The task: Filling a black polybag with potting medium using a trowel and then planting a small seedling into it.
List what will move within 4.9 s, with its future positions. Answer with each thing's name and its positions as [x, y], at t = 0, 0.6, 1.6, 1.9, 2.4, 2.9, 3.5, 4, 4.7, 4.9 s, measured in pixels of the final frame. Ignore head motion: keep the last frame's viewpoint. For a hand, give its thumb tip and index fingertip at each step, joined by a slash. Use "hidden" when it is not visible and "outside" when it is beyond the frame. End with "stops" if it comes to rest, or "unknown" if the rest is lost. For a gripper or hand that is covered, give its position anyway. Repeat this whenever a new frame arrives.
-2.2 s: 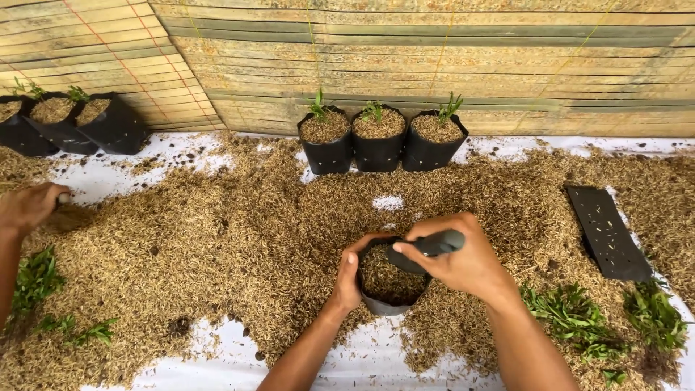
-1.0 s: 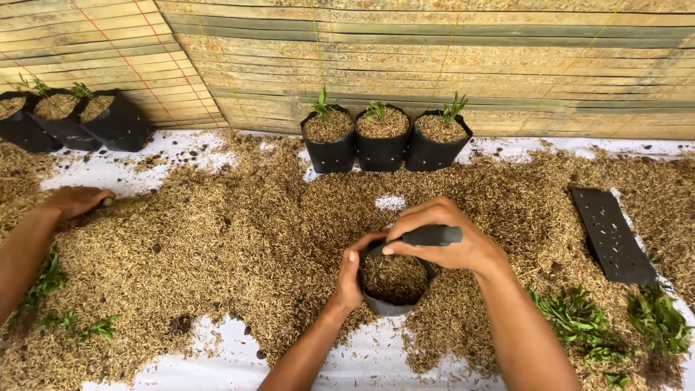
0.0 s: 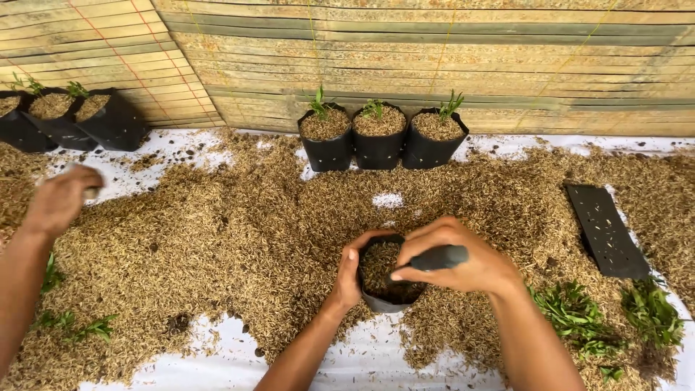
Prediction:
dark hand trowel: [419, 264] [416, 246] [408, 275] [401, 268] [412, 256] [411, 252] [399, 262] [417, 244] [424, 248] [425, 254]
right hand: [403, 275]/[398, 274] [398, 246]/[402, 252] [391, 272]/[393, 271] [384, 267]/[392, 270] [397, 249]/[401, 260] [394, 243]/[398, 259] [383, 255]/[383, 251] [399, 237]/[406, 253] [405, 242]/[418, 259] [409, 247]/[419, 264]

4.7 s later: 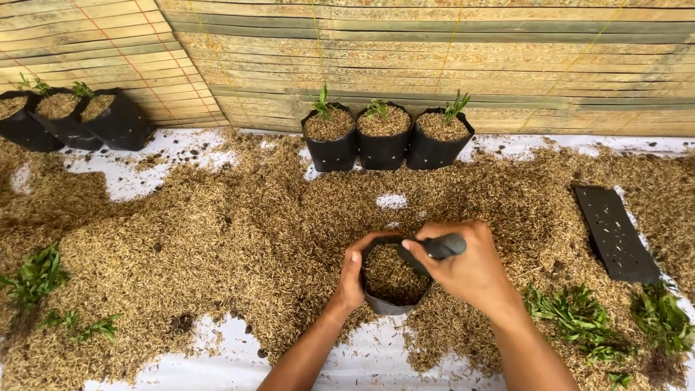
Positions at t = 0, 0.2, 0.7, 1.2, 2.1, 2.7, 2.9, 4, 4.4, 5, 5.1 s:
dark hand trowel: [430, 250] [430, 255] [424, 261] [413, 272] [405, 247] [458, 201] [465, 186] [397, 205] [431, 202] [458, 258] [459, 258]
right hand: [410, 243]/[423, 261] [415, 248]/[424, 265] [404, 255]/[413, 264] [398, 269]/[406, 278] [390, 262]/[379, 254] [424, 203]/[433, 180] [456, 174]/[454, 164] [407, 212]/[405, 204] [449, 207]/[445, 200] [476, 261]/[473, 259] [478, 262]/[476, 257]

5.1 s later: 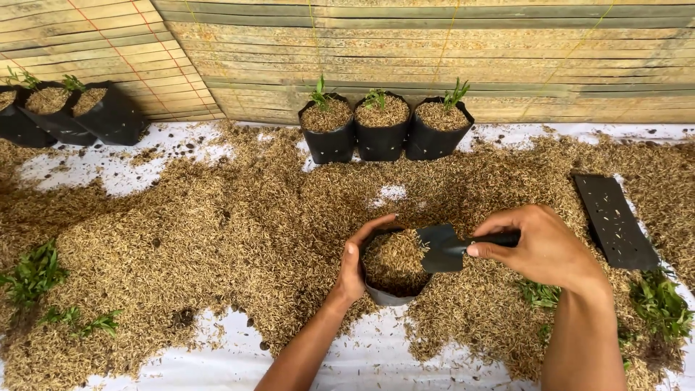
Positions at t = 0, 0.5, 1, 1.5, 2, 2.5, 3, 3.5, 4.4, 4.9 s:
dark hand trowel: [457, 247] [468, 247] [464, 189] [393, 196] [460, 206] [466, 243] [464, 231] [478, 228] [425, 228] [415, 229]
left hand: [359, 250]/[397, 217] [357, 248]/[396, 217] [356, 248]/[399, 226] [354, 242]/[406, 225] [357, 245]/[402, 227] [355, 246]/[398, 225] [401, 232]/[407, 237] [341, 223]/[402, 219] [357, 238]/[404, 227] [349, 233]/[401, 228]
right hand: [477, 250]/[474, 246] [494, 250]/[488, 240] [477, 187]/[483, 185] [404, 201]/[404, 195] [479, 212]/[476, 204] [485, 247]/[481, 239] [480, 235]/[488, 217] [467, 233]/[459, 231] [416, 227]/[410, 225] [408, 227]/[403, 229]

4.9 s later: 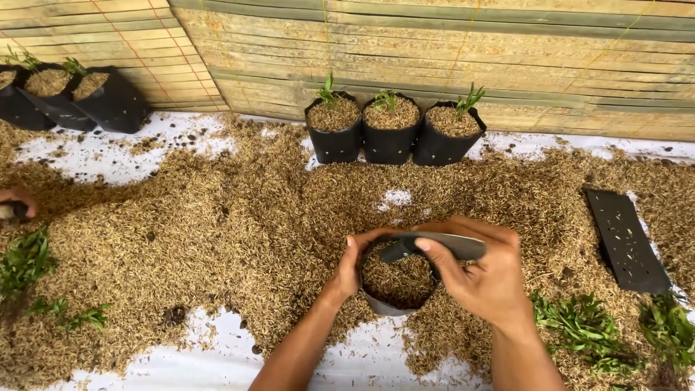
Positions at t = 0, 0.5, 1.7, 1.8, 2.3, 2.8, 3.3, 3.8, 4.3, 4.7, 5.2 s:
dark hand trowel: [428, 245] [427, 247] [436, 238] [434, 239] [445, 242] [447, 241] [445, 249] [443, 264] [437, 276] [436, 261] [414, 264]
left hand: [354, 241]/[409, 237] [352, 233]/[412, 237] [360, 223]/[418, 236] [367, 215]/[420, 232] [381, 199]/[426, 232] [391, 202]/[430, 240] [389, 206]/[433, 245] [414, 225]/[432, 241] [422, 254]/[434, 252] [343, 240]/[400, 226] [348, 273]/[385, 236]
right hand: [420, 243]/[415, 244] [418, 240]/[411, 237] [432, 233]/[425, 229] [428, 233]/[421, 229] [437, 236]/[432, 232] [442, 237]/[437, 231] [437, 244]/[435, 239] [441, 260]/[437, 258] [429, 269]/[425, 266] [426, 255]/[420, 255] [407, 258]/[403, 257]

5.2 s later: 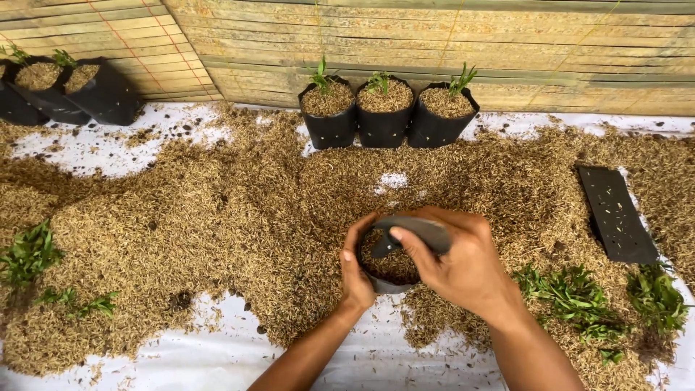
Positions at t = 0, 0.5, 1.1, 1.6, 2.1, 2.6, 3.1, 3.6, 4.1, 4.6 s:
dark hand trowel: [405, 236] [410, 248] [417, 252] [434, 257] [433, 240] [425, 232] [416, 222] [421, 216] [418, 161] [383, 185]
left hand: [344, 251]/[380, 217] [352, 260]/[379, 219] [357, 262]/[382, 221] [359, 263]/[382, 222] [358, 263]/[383, 222] [350, 252]/[387, 217] [351, 252]/[387, 218] [354, 249]/[393, 218] [342, 241]/[380, 214] [347, 242]/[387, 218]
right hand: [398, 229]/[395, 230] [403, 246]/[398, 237] [408, 248]/[405, 242] [427, 255]/[421, 248] [429, 237]/[427, 230] [418, 233]/[415, 230] [410, 218]/[407, 217] [417, 223]/[410, 211] [432, 165]/[423, 166] [391, 184]/[390, 184]

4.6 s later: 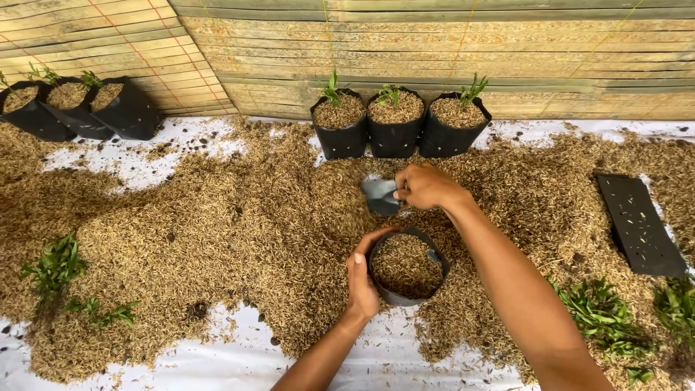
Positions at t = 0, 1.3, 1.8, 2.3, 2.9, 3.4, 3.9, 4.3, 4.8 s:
dark hand trowel: [395, 195] [466, 232] [459, 253] [466, 252] [483, 250] [503, 246] [506, 253] [482, 208] [445, 235]
left hand: [359, 254]/[400, 229] [365, 257]/[390, 224] [363, 252]/[406, 223] [364, 253]/[406, 223] [371, 260]/[403, 228] [373, 260]/[404, 227] [375, 261]/[405, 229] [364, 251]/[409, 224] [361, 244]/[410, 225]
right hand: [403, 195]/[402, 194] [481, 239]/[472, 230] [481, 257]/[466, 251] [487, 256]/[473, 248] [504, 252]/[500, 257] [519, 249]/[521, 255] [520, 252]/[543, 261] [487, 212]/[493, 200] [429, 247]/[422, 240]

